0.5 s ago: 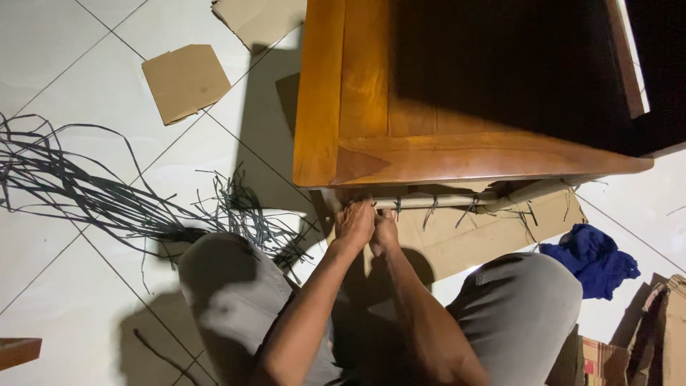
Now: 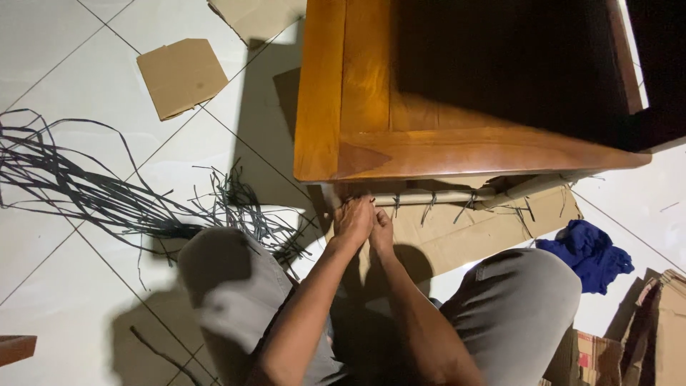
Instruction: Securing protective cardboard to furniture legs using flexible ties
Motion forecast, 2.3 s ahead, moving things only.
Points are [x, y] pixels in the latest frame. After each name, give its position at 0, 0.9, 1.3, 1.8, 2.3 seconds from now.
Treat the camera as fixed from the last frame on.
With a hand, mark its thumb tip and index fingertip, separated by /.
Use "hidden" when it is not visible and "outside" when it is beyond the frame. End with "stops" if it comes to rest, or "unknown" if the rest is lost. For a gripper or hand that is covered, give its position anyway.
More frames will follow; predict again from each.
right hand: [369, 208]/[367, 211] [370, 211]/[367, 219] [370, 221]/[365, 226] [379, 208]/[379, 214] [372, 200]/[373, 208]

